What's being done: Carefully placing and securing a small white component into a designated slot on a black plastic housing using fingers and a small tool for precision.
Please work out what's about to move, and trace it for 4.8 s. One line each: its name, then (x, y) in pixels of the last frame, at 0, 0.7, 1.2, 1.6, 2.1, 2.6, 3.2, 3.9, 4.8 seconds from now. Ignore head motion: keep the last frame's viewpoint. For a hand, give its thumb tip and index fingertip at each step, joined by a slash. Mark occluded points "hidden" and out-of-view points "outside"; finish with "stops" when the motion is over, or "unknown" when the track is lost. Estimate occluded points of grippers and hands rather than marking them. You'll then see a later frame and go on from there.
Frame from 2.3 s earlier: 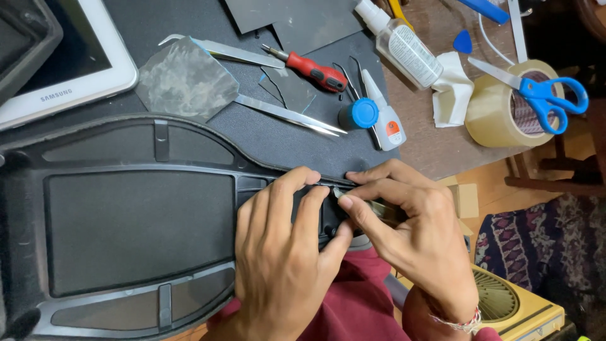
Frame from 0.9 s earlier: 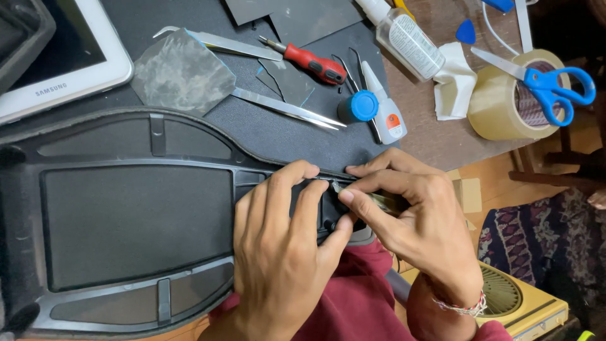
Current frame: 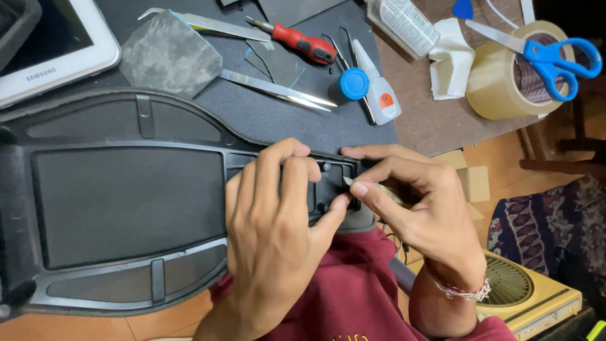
craft knife with silver blade: (386, 194) (381, 190) (378, 188) (378, 188) (378, 192) (377, 190) (379, 186) (372, 178) (368, 179)
left hand: (341, 195)/(313, 182) (341, 183)/(324, 165) (337, 182)/(325, 169) (337, 181)/(325, 167) (339, 183)/(325, 172) (337, 181)/(326, 174) (339, 178)/(327, 174) (332, 169)/(323, 162) (323, 166)/(318, 164)
right hand: (355, 184)/(356, 194) (347, 179)/(347, 179) (344, 174)/(346, 177) (344, 177)/(346, 178) (345, 179)/(348, 180) (345, 177)/(348, 178) (346, 173)/(349, 174) (340, 167)/(344, 165) (338, 169)/(342, 168)

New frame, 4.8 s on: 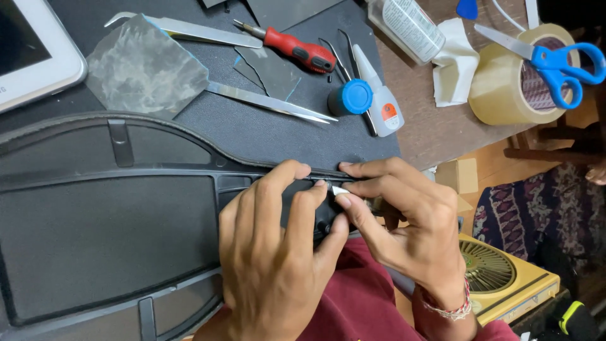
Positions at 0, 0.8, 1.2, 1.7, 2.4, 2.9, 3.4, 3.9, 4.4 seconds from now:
craft knife with silver blade: (376, 207) (377, 212) (381, 212) (379, 209) (378, 210) (375, 210) (377, 212) (383, 209) (374, 222)
right hand: (342, 197)/(346, 194) (345, 199)/(345, 195) (347, 199)/(347, 196) (345, 198)/(347, 194) (340, 198)/(351, 197) (339, 196)/(346, 194) (342, 197)/(348, 198) (345, 196)/(350, 197) (341, 210)/(354, 213)

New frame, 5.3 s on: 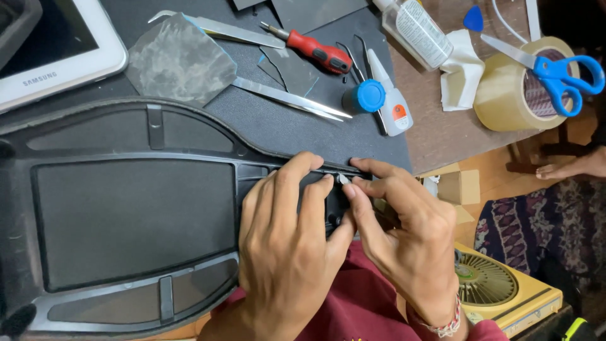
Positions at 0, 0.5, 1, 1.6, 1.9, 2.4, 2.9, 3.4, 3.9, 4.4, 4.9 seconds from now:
craft knife with silver blade: (377, 205) (383, 203) (388, 202) (390, 203) (390, 204) (389, 204) (389, 200) (389, 200) (395, 200) (390, 201) (386, 204)
left hand: (341, 183)/(328, 186) (344, 180)/(332, 177) (348, 180)/(342, 175) (351, 183)/(346, 174) (351, 185)/(344, 175) (349, 186)/(341, 176) (352, 187)/(343, 173) (350, 186)/(342, 173) (359, 190)/(340, 178) (355, 187)/(340, 186) (352, 185)/(337, 184)
right hand: (350, 189)/(357, 194) (355, 187)/(363, 196) (359, 189)/(365, 194) (360, 191)/(369, 197) (360, 191)/(370, 194) (362, 190)/(371, 195) (359, 187)/(369, 190) (359, 189)/(369, 192) (362, 190)/(378, 195) (358, 188)/(368, 192) (355, 191)/(363, 190)

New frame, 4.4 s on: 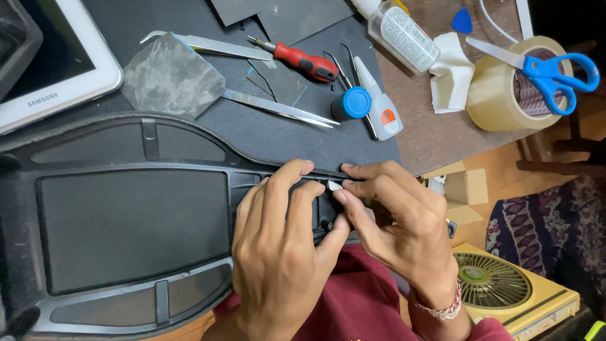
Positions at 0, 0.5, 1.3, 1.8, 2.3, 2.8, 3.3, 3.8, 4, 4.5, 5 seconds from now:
black plastic instrument panel housing: (162, 226) (163, 224) (165, 227) (185, 221) (217, 243) (245, 249) (207, 231) (180, 234) (178, 232) (181, 225) (181, 225)
craft knife with silver blade: (372, 205) (368, 207) (377, 206) (401, 228) (458, 245) (500, 240) (441, 228) (394, 216) (393, 215) (392, 205) (393, 208)
left hand: (336, 192)/(320, 191) (334, 190)/(318, 189) (335, 191)/(337, 176) (366, 219)/(364, 205) (407, 230)/(405, 235) (455, 210)/(471, 193) (368, 224)/(363, 206) (343, 208)/(340, 205) (338, 205)/(339, 203) stops
right hand: (341, 193)/(351, 196) (338, 195)/(346, 194) (346, 194)/(357, 200) (379, 223)/(371, 220) (441, 247)/(433, 243) (477, 237)/(471, 235) (406, 229)/(413, 224) (359, 211)/(367, 210) (358, 213)/(365, 211) (358, 206)/(366, 205) (365, 211)/(369, 206)

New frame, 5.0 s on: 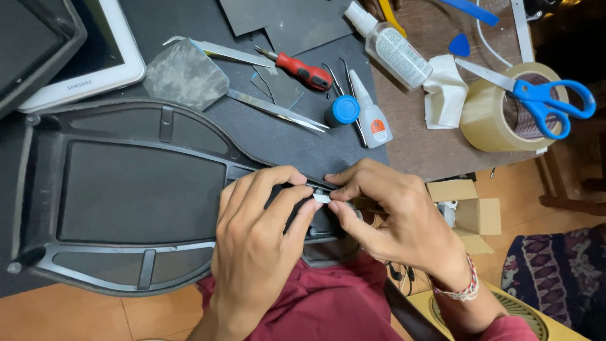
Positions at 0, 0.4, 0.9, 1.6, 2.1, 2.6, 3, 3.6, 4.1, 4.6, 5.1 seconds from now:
black plastic instrument panel housing: (166, 195) (164, 205) (165, 201) (167, 197) (158, 192) (158, 189) (159, 191) (187, 194) (191, 203) (186, 198) (186, 187)
craft knife with silver blade: (360, 205) (366, 217) (363, 217) (359, 214) (349, 215) (347, 217) (351, 214) (366, 218) (366, 234) (357, 231) (358, 226)
left hand: (314, 199)/(310, 191) (320, 212)/(313, 203) (318, 208)/(314, 201) (318, 209)/(311, 201) (309, 202)/(298, 205) (306, 204)/(293, 206) (308, 199)/(298, 205) (330, 204)/(319, 202) (330, 211)/(322, 208) (325, 212)/(319, 210) (323, 207)/(319, 208)
right hand: (334, 205)/(339, 201) (334, 216)/(339, 209) (333, 211)/(341, 208) (333, 211)/(339, 207) (324, 209)/(330, 209) (320, 211)/(325, 210) (325, 206)/(334, 206) (341, 212)/(349, 212) (349, 224)/(348, 220) (342, 222)/(344, 219) (341, 219)/(345, 220)

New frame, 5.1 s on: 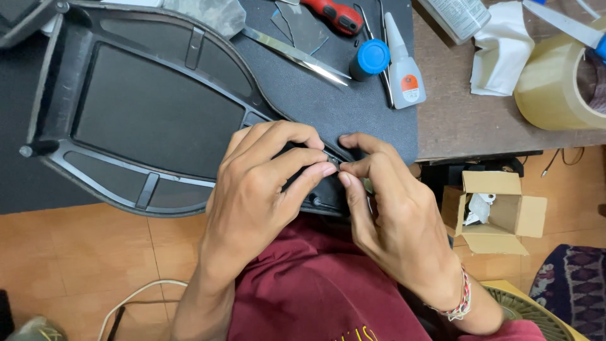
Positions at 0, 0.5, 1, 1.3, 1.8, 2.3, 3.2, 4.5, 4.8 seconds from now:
right hand: (348, 175)/(352, 178) (350, 173)/(355, 176) (349, 165)/(357, 166) (345, 164)/(352, 168) (349, 167)/(354, 170) (349, 169)/(356, 173) (349, 169)/(359, 178) (348, 165)/(353, 168) (350, 162)/(355, 172)

